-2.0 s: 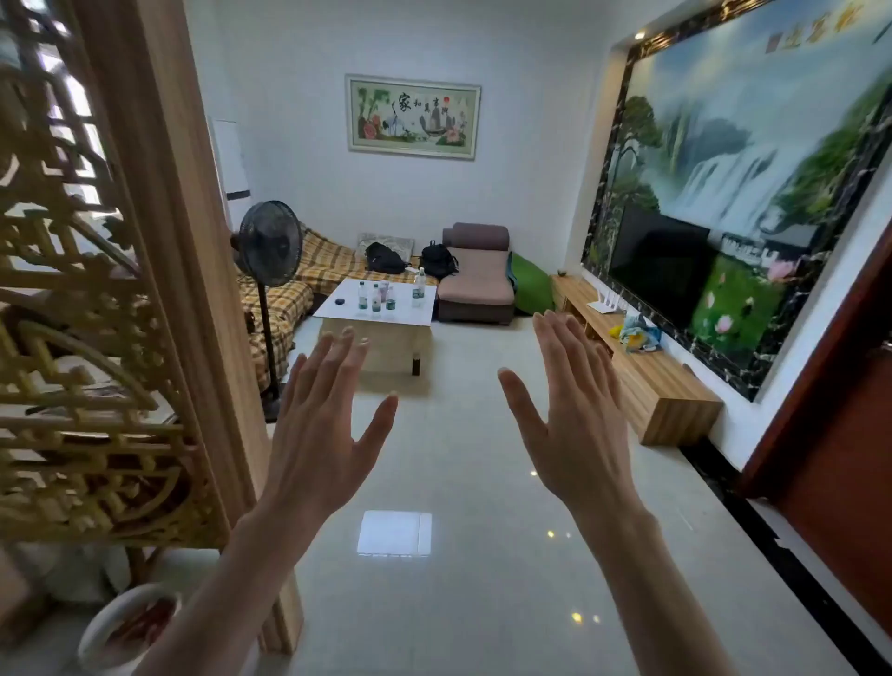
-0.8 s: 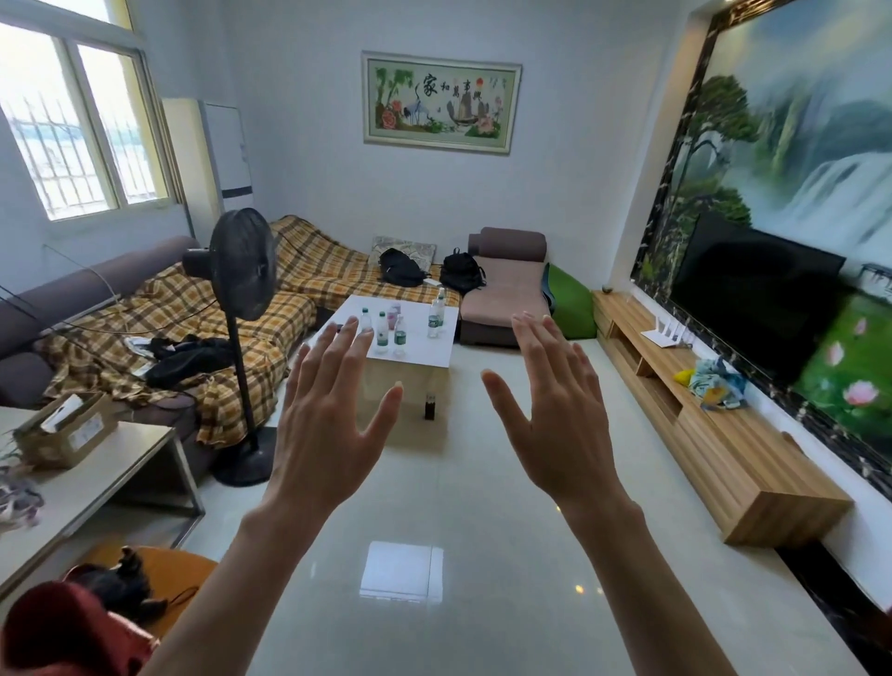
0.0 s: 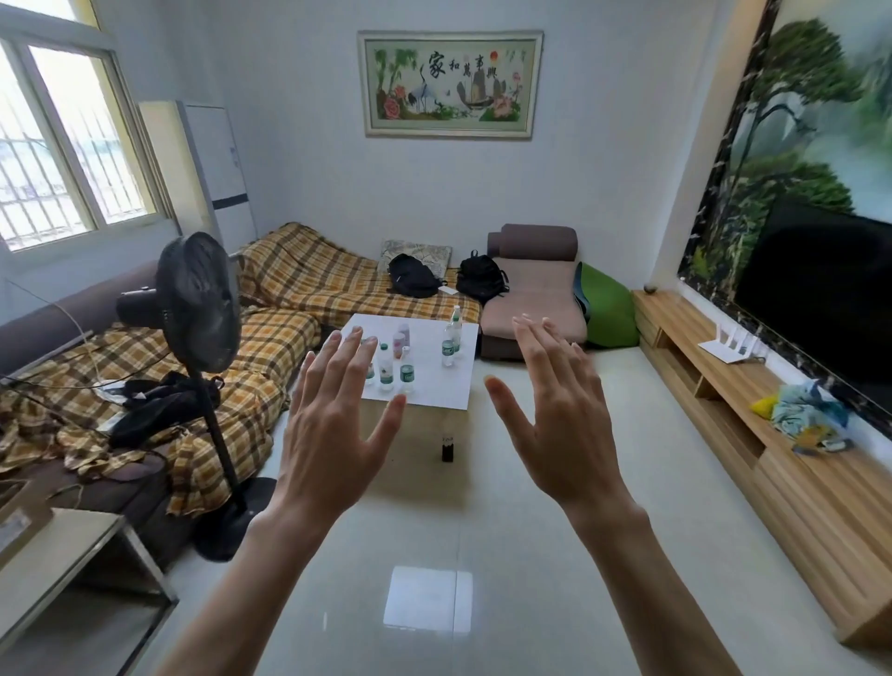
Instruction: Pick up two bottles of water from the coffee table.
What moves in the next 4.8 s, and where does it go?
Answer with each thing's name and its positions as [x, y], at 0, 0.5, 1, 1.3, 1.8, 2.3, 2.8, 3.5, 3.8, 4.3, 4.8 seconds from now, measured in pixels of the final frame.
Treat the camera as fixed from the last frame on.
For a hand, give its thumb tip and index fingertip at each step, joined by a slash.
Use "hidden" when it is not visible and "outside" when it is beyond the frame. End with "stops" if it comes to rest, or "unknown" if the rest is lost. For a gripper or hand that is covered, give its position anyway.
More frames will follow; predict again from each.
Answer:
green-capped water bottle: [386, 368] [386, 368] [386, 368] [386, 368] [386, 368] [386, 368] [386, 368] [386, 368] [387, 367] [386, 368] [396, 347]
water bottle with white-green cap and dark green label: [407, 372] [407, 372] [407, 372] [407, 372] [407, 372] [407, 372] [407, 372] [407, 372] [405, 370] [405, 372] [422, 342]
left hand: [399, 394]/[368, 340] [410, 321]/[386, 290] [384, 284]/[368, 263] [384, 275]/[372, 257] [391, 277]/[381, 265] [396, 274]/[387, 266] [388, 295]/[380, 288] [385, 336]/[383, 331] [385, 345]/[387, 342] [384, 346]/[385, 344] [395, 325]/[395, 323]
right hand: [491, 376]/[520, 325] [474, 304]/[489, 274] [431, 265]/[443, 246] [421, 253]/[433, 238] [421, 255]/[431, 242] [421, 253]/[428, 247] [405, 280]/[412, 272] [400, 332]/[405, 327] [403, 345]/[406, 341] [404, 345]/[408, 345] [418, 319]/[423, 318]

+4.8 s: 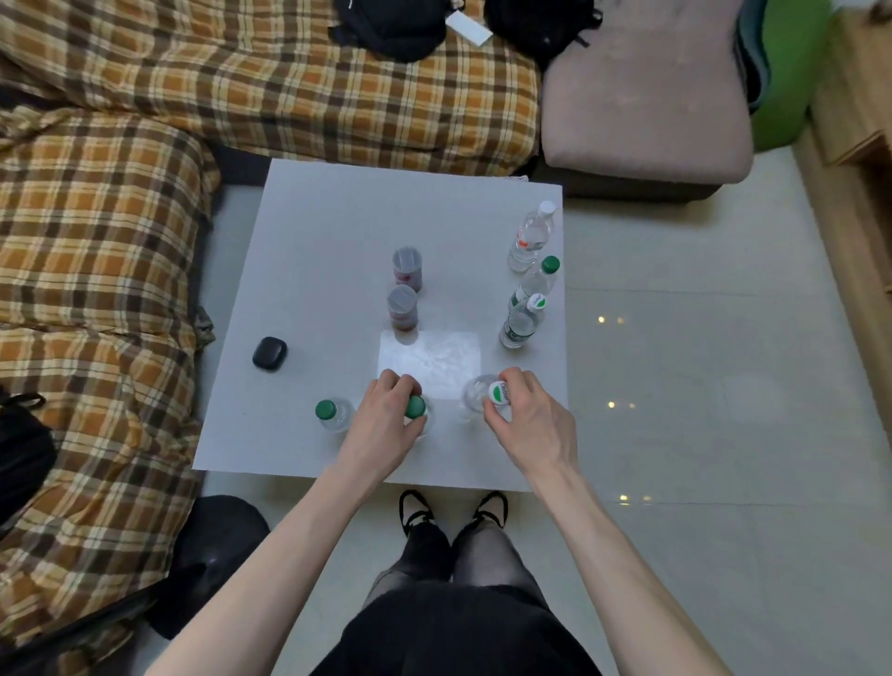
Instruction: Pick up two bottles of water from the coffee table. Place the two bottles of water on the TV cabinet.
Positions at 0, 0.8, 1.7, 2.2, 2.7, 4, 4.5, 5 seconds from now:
green-capped water bottle: [417, 414] [846, 477] outside outside outside outside outside outside
water bottle with white-green cap and dark green label: [484, 396] outside outside outside outside outside outside outside
left hand: [419, 416]/[415, 402] outside outside outside outside outside outside outside
right hand: [491, 400]/[506, 391] outside outside outside outside outside outside outside

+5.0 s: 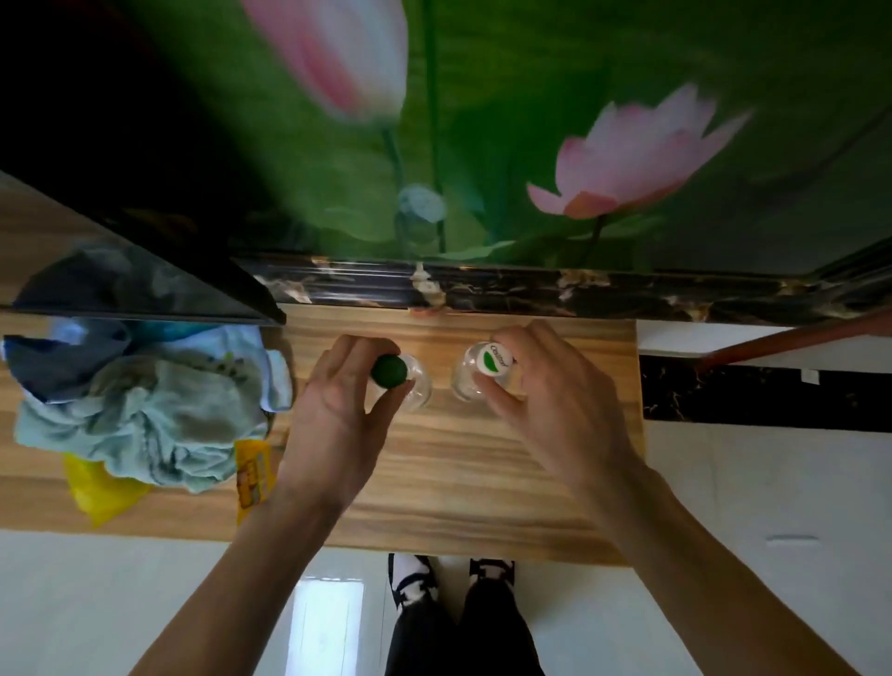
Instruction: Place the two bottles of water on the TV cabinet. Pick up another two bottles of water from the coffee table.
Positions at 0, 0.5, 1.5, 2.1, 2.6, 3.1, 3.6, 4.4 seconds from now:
green-capped water bottle: [403, 381] [394, 359] stops
water bottle with white-green cap and dark green label: [478, 371] [436, 357] stops
left hand: [405, 387]/[392, 362] [395, 355]/[385, 333] [320, 403]/[258, 305] unknown
right hand: [477, 380]/[492, 349] [435, 355]/[442, 323] [428, 417]/[466, 239] unknown

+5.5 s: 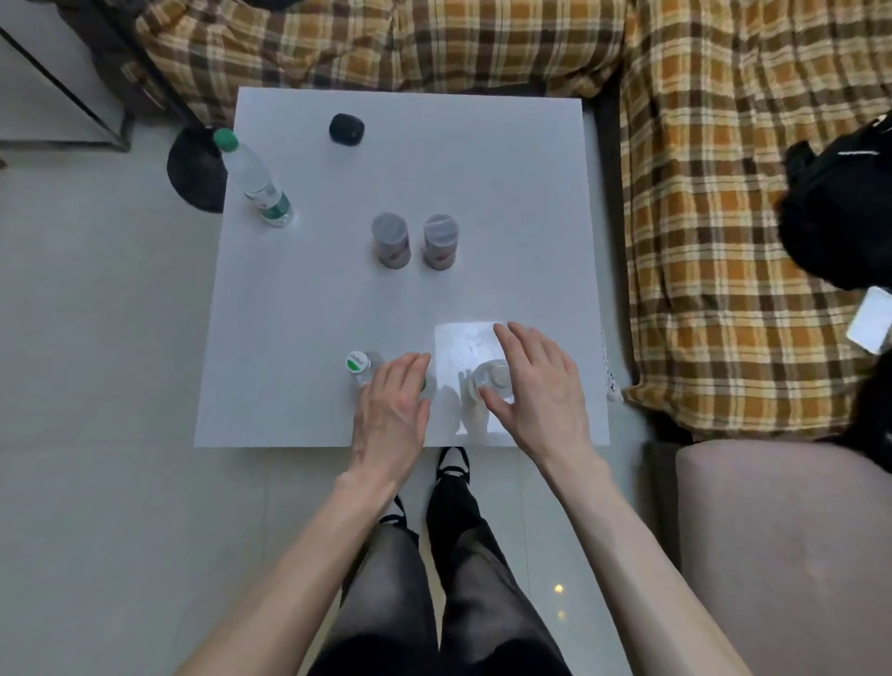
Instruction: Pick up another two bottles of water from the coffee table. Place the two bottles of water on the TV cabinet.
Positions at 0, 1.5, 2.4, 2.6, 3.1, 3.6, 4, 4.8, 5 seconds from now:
green-capped water bottle: [424, 386] [147, 519] hidden hidden hidden hidden hidden hidden hidden
white-capped water bottle with red label: [492, 379] [283, 428] hidden hidden hidden hidden hidden hidden hidden
left hand: [421, 404]/[423, 360] [89, 552]/[37, 535] unknown
right hand: [486, 389]/[503, 331] [212, 482]/[201, 450] unknown

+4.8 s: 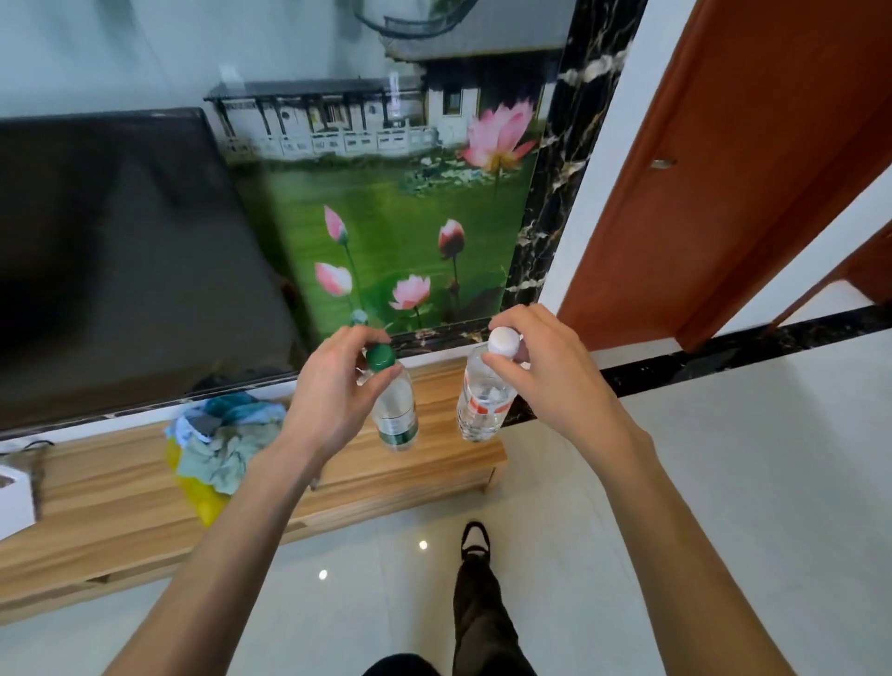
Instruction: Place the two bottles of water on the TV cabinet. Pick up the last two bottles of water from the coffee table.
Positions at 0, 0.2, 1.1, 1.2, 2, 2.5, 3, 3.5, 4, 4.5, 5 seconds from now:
green-capped water bottle: [392, 400] [405, 374] [410, 328] [408, 333] [407, 371] [403, 380] stops
white-capped water bottle with red label: [488, 389] [485, 358] [452, 328] [448, 333] [437, 378] [427, 385] stops
left hand: [397, 368]/[386, 343] [411, 348]/[401, 325] [413, 314]/[407, 299] [411, 319]/[405, 306] [408, 367]/[407, 355] [403, 378]/[400, 366] [402, 373]/[399, 365] [403, 377]/[398, 366] [402, 358]/[386, 339] [396, 306]/[363, 283] [281, 323]/[203, 292]
right hand: [489, 352]/[493, 332] [485, 319]/[492, 304] [450, 299]/[453, 289] [445, 306]/[448, 296] [432, 364]/[433, 353] [423, 371]/[422, 360] [415, 369]/[415, 360] [413, 366]/[414, 349] [419, 346]/[424, 320] [424, 278]/[426, 238] [324, 287]/[306, 216]

